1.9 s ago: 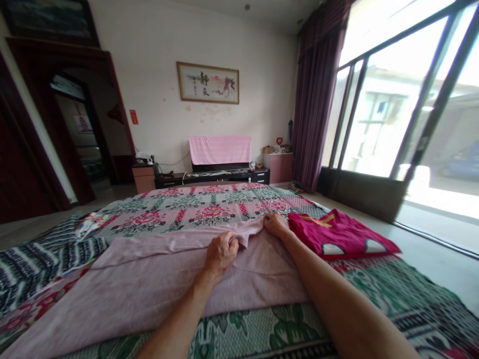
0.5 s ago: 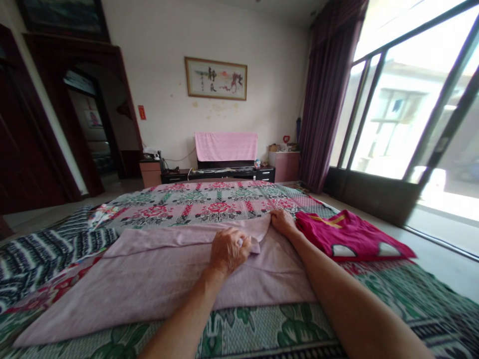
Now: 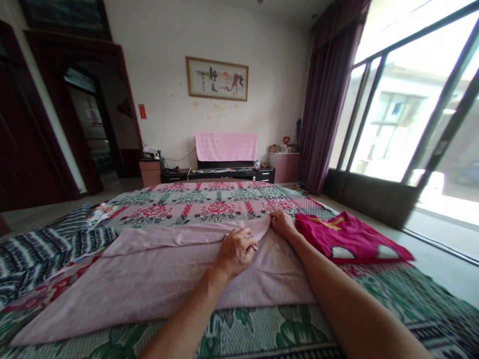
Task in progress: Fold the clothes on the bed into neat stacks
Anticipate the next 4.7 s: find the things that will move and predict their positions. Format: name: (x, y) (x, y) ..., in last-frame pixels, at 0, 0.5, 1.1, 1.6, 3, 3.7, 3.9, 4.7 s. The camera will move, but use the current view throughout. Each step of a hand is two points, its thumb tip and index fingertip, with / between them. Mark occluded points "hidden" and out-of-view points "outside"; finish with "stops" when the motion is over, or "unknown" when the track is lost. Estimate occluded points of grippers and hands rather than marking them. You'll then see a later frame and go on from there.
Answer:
pale pink shirt: (196, 271) (194, 271) (187, 269) (187, 264) (192, 267) (186, 267) stops
left hand: (250, 247)/(258, 248) (238, 229)/(247, 227) (238, 246)/(245, 239) (235, 249)/(236, 241) (237, 245)/(243, 246) (227, 233)/(230, 238) (228, 234)/(231, 233) (232, 254)/(237, 238)
right hand: (273, 219)/(267, 216) (273, 217)/(268, 217) (273, 212)/(267, 210) (272, 259)/(259, 257) (271, 223)/(266, 222) (280, 237)/(270, 236) (279, 228)/(272, 227) (259, 233)/(256, 225)

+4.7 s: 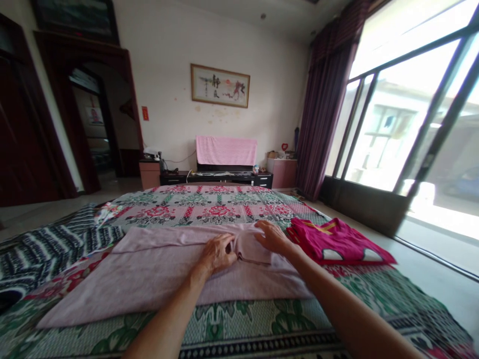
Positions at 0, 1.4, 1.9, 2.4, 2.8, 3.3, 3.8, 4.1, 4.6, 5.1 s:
pale pink shirt: (191, 263) (210, 266) (204, 266) (205, 266) (205, 266) (206, 265) stops
left hand: (232, 254)/(237, 239) (202, 240)/(206, 242) (118, 246)/(116, 250) (114, 248)/(116, 250) (109, 249)/(112, 251) (128, 236)/(129, 229) (153, 246)/(138, 238) (150, 233)/(140, 234) (156, 236)/(145, 230) (154, 237)/(144, 231)
right hand: (258, 235)/(255, 228) (226, 250)/(220, 251) (226, 250)/(222, 252) (226, 249)/(222, 251) (228, 248)/(222, 250) (228, 248)/(222, 250) (229, 248)/(223, 251) (229, 248)/(224, 251) (230, 250)/(221, 242) (229, 248)/(221, 250)

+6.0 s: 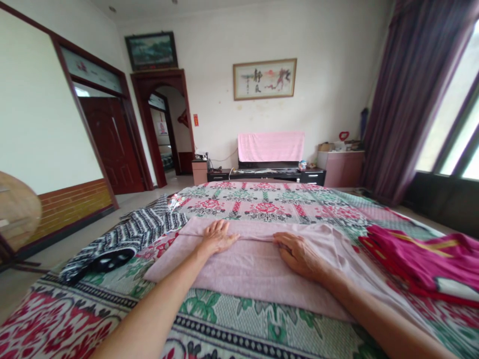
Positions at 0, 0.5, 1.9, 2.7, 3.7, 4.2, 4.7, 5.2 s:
pale pink shirt: (259, 259) (257, 260) (254, 261) (252, 260) (262, 261) (258, 258) (257, 256) (274, 259)
left hand: (239, 234)/(228, 223) (239, 233)/(227, 222) (187, 239)/(178, 241) (175, 244)/(166, 250) (172, 246)/(171, 251) (180, 248)/(179, 254) (187, 257)/(191, 254) (215, 254)/(216, 255)
right hand: (283, 249)/(271, 244) (251, 258)/(246, 241) (249, 262)/(246, 248) (248, 263)/(246, 248) unknown

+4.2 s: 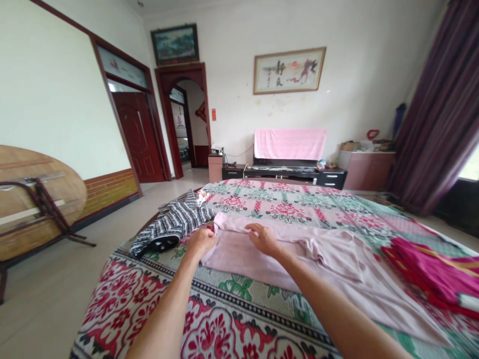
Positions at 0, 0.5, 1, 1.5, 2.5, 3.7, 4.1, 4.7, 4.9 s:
pale pink shirt: (281, 255) (282, 254) (298, 258) (315, 260) (312, 261) (307, 262) (305, 260) (280, 256) (280, 257)
left hand: (214, 239)/(213, 244) (221, 248)/(222, 246) (247, 248)/(246, 249) (267, 261)/(266, 260) (245, 240)/(244, 237) (242, 253)/(238, 255) (238, 246)/(236, 247) unknown

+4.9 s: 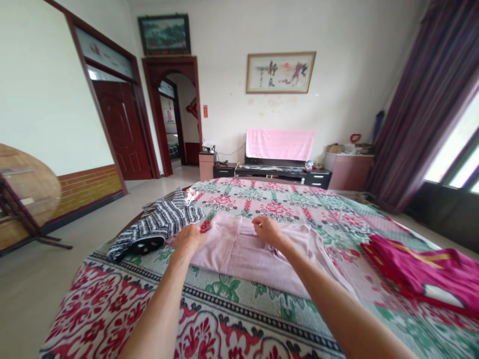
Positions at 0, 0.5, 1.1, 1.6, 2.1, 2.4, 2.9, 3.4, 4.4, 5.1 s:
pale pink shirt: (268, 255) (264, 252) (269, 255) (284, 257) (282, 257) (282, 257) (282, 257) (283, 255) (283, 256) (280, 254)
left hand: (209, 232)/(201, 237) (204, 250)/(196, 252) (222, 235)/(223, 237) (261, 257)/(262, 258) (265, 246)/(262, 247) (250, 256)/(247, 257) (247, 262)/(246, 262) (256, 254)/(250, 234) (255, 258)/(245, 235) (245, 259)/(237, 264)
right hand: (255, 225)/(250, 223) (214, 225)/(215, 227) (228, 213)/(228, 217) (268, 225)/(267, 219) (271, 231)/(265, 219) (273, 234)/(268, 225) (276, 237)/(269, 228) (268, 234)/(262, 229) (266, 239)/(263, 232) (237, 226)/(243, 222)

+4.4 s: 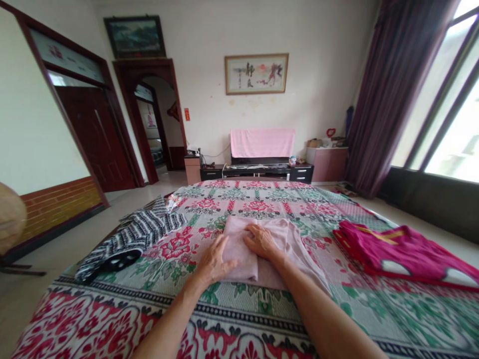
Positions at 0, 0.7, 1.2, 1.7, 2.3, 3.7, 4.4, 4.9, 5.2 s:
pale pink shirt: (263, 252) (260, 251) (247, 252) (267, 250) (270, 251) (268, 250) (250, 229) (249, 236) (253, 253)
left hand: (235, 258)/(227, 237) (226, 260)/(218, 267) (208, 243)/(207, 241) (267, 255)/(269, 252) (282, 266)/(281, 269) (273, 277)/(275, 277) (235, 225)/(232, 230) (220, 217)/(219, 223) (218, 237)/(216, 244)
right hand: (247, 238)/(245, 231) (220, 228)/(226, 224) (223, 210)/(224, 217) (267, 217)/(268, 221) (275, 230)/(275, 220) (281, 228)/(279, 213) (272, 236)/(267, 218) (278, 220)/(274, 219) (271, 227)/(274, 236)

